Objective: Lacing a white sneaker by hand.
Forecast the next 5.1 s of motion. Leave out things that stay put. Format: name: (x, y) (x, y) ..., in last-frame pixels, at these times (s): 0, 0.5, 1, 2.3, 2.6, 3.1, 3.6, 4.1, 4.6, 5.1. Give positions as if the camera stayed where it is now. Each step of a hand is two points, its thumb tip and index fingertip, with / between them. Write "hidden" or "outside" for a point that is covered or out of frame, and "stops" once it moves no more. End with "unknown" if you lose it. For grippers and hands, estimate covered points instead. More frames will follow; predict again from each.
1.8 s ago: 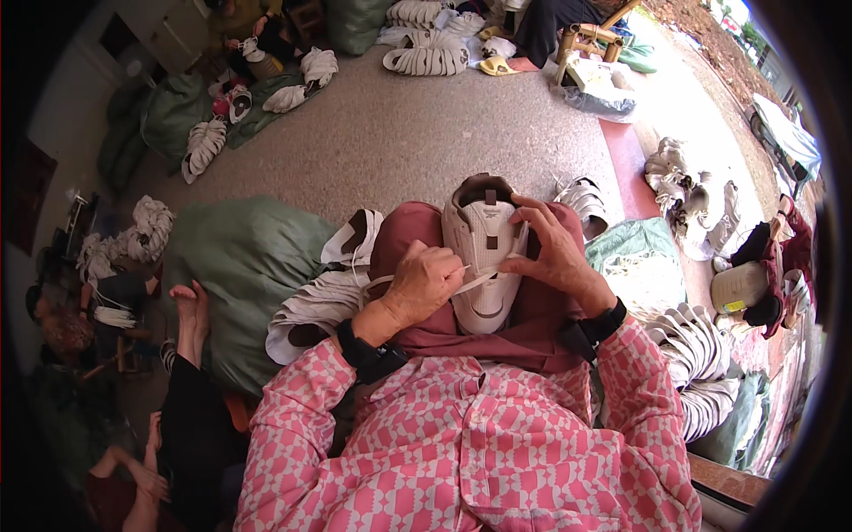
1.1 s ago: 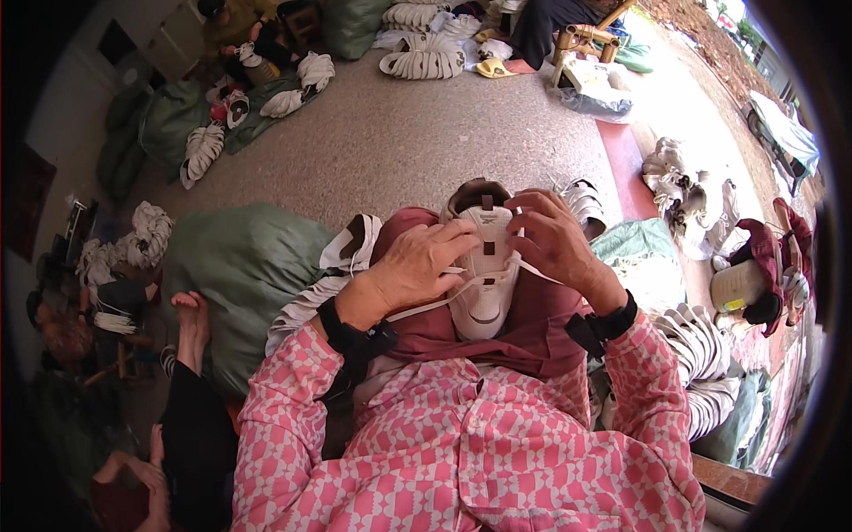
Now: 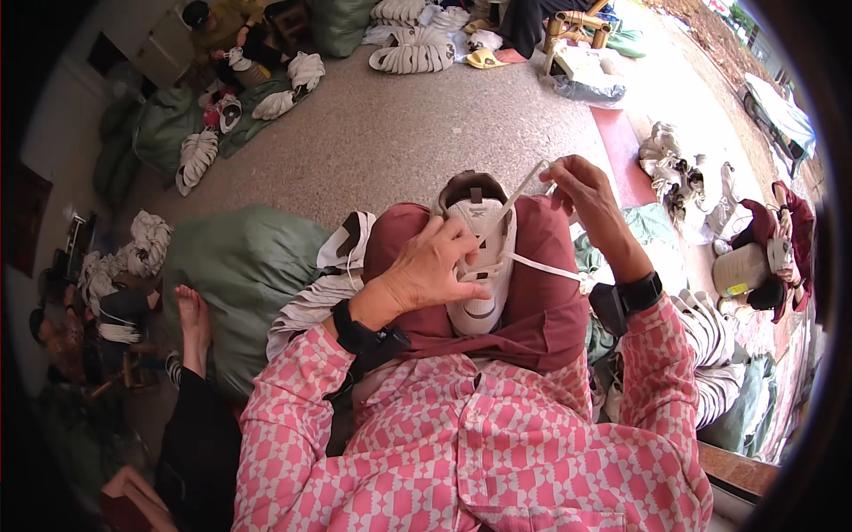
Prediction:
white shoelace: (498, 246) (498, 237) (505, 246) (474, 257) stops
left hand: (475, 280)/(468, 262) (468, 281)/(458, 269) (479, 289)/(484, 265) (304, 259)/(308, 257) (370, 241)/(364, 230) (454, 255)/(436, 257) (442, 235)/(430, 224) (459, 210)/(454, 190) (454, 213)/(450, 197) (463, 206)/(448, 213)
right hand: (557, 170)/(551, 172) (649, 141)/(646, 144) (703, 164)/(702, 168) (678, 219)/(679, 209) (590, 232)/(585, 225) (513, 254)/(515, 249) (516, 221)/(515, 209) (501, 204)/(501, 191) (501, 199)/(497, 189) (493, 209)/(497, 202)

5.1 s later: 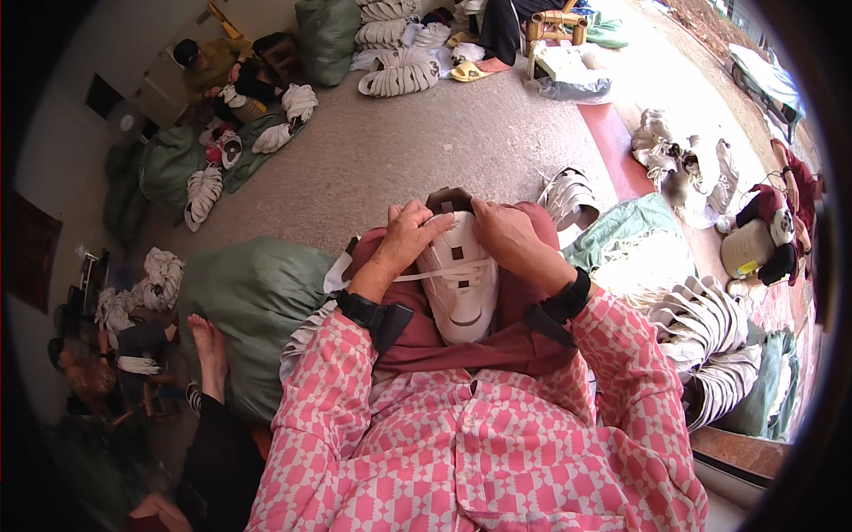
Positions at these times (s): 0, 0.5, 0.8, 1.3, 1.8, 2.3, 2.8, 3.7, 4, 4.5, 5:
white shoelace: (461, 270) (461, 270) (488, 255) (511, 265) (502, 269) (483, 267) (480, 267) (469, 267) (424, 240) (446, 268) (452, 273)
left hand: (449, 222)/(437, 230) (446, 218)/(433, 230) (444, 225)/(435, 216) (469, 253)/(469, 246) (473, 258)/(473, 255) (475, 260)/(475, 253) (476, 262)/(476, 254) (441, 234)/(436, 231) (234, 147)/(232, 144) (419, 294)/(414, 267) (442, 288)/(430, 272)
right hand: (479, 222)/(482, 214) (503, 281)/(498, 273) (520, 242)/(510, 243) (674, 257)/(670, 249) (646, 220)/(640, 216) (501, 262)/(495, 258) (497, 259)/(495, 255) (503, 250)/(484, 241) (501, 243)/(479, 238) (490, 264)/(476, 252) (486, 276)/(485, 269)

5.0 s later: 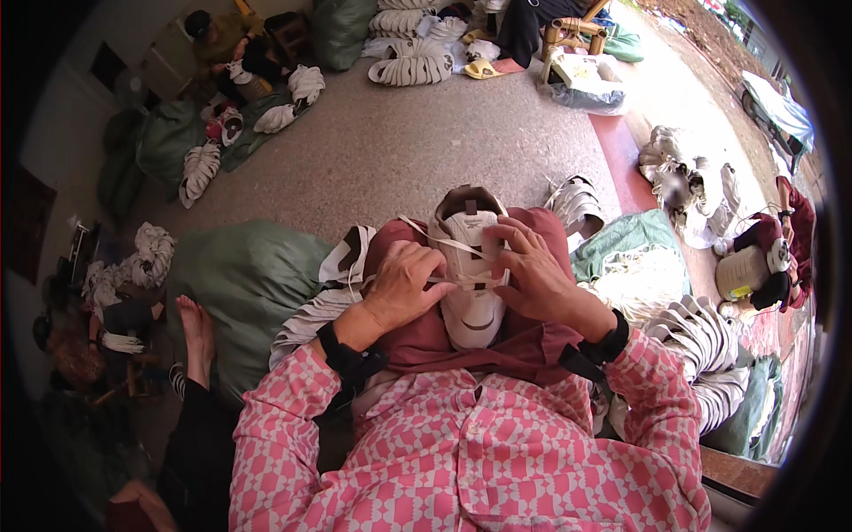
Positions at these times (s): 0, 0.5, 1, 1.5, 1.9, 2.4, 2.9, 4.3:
white shoelace: (466, 275) (467, 274) (468, 271) (471, 272) (456, 263) (471, 271) (460, 273) (446, 269)
left hand: (452, 289)/(441, 271) (454, 294)/(443, 280) (448, 288)/(430, 284) (456, 264)/(443, 272) (364, 250)/(362, 265) (246, 281)/(247, 285) (195, 302)/(208, 296) (192, 240)/(200, 230)
right hand: (499, 281)/(499, 273) (506, 263)/(504, 257) (494, 250)/(498, 241) (472, 229)/(482, 225) (504, 222)/(499, 218) (685, 251)/(679, 242) (590, 277)/(591, 269) (521, 278)/(527, 269)

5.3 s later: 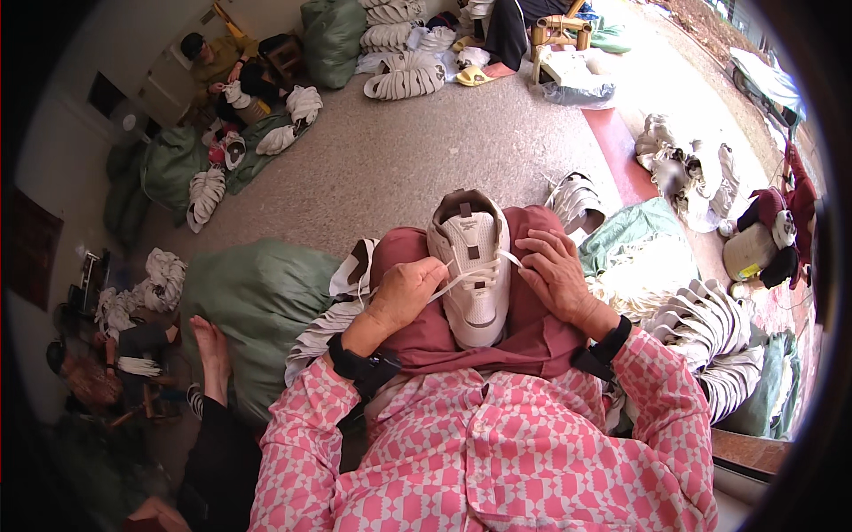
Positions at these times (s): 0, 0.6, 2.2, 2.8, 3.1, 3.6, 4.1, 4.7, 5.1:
white shoelace: (469, 275) (468, 273) (492, 266) (505, 250) (518, 239) (460, 258) (460, 266) (493, 260) (501, 262)
left hand: (444, 269)/(441, 276) (449, 263)/(439, 274) (473, 278)/(462, 270) (465, 288)/(471, 267) (513, 250)/(520, 223) (249, 163)/(295, 185) (125, 281)/(132, 272) (452, 255)/(453, 248) (452, 251)/(446, 252)

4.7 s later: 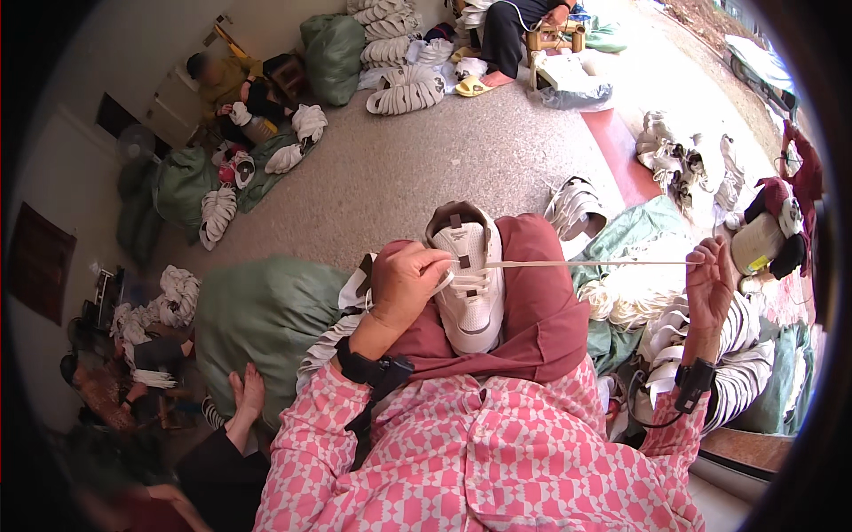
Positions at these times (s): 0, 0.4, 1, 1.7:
white shoelace: (486, 267) (495, 270) (476, 274) (469, 264)
left hand: (446, 265)/(447, 257) (448, 261)/(442, 262) (449, 266)/(452, 250) (457, 252)/(461, 241)
right hand: (726, 249)/(720, 235) (690, 255)/(678, 232) (534, 276)/(524, 273) (492, 272)/(489, 264)

